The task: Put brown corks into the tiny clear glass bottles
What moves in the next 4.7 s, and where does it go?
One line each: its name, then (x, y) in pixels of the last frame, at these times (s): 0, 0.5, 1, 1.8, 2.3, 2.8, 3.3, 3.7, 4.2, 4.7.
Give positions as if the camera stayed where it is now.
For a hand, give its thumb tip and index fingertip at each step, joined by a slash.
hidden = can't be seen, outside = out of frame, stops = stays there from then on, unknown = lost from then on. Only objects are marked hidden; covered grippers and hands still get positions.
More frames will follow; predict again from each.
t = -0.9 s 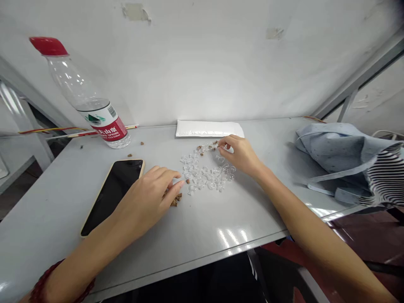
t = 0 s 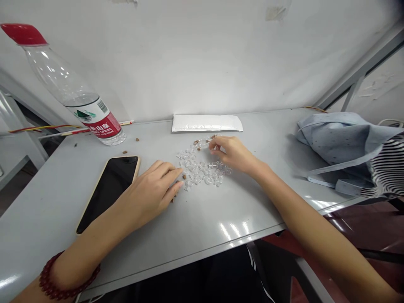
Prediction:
small brown cork: (199, 149) (199, 149) (192, 153) hidden hidden hidden hidden hidden hidden hidden
small brown cork: hidden hidden hidden hidden (212, 141) (184, 186) stops
small brown cork: hidden hidden hidden hidden hidden hidden (180, 170) (175, 179) (174, 185) (171, 185)
left hand: (181, 182)/(185, 173) (184, 184)/(183, 188) (180, 174)/(180, 176) (178, 175)/(176, 188) (179, 186)/(170, 192) (177, 179)/(175, 181) (178, 176)/(176, 186) (174, 180)/(168, 196) (171, 186)/(160, 202) (169, 172)/(157, 192)
right hand: (215, 150)/(211, 153) (211, 142)/(202, 142) (198, 154)/(190, 154) (201, 159)/(192, 162) (222, 146)/(211, 146) (223, 149)/(199, 143) (184, 171)/(184, 176) (195, 156)/(195, 162) (205, 143)/(201, 146) (203, 144)/(199, 145)

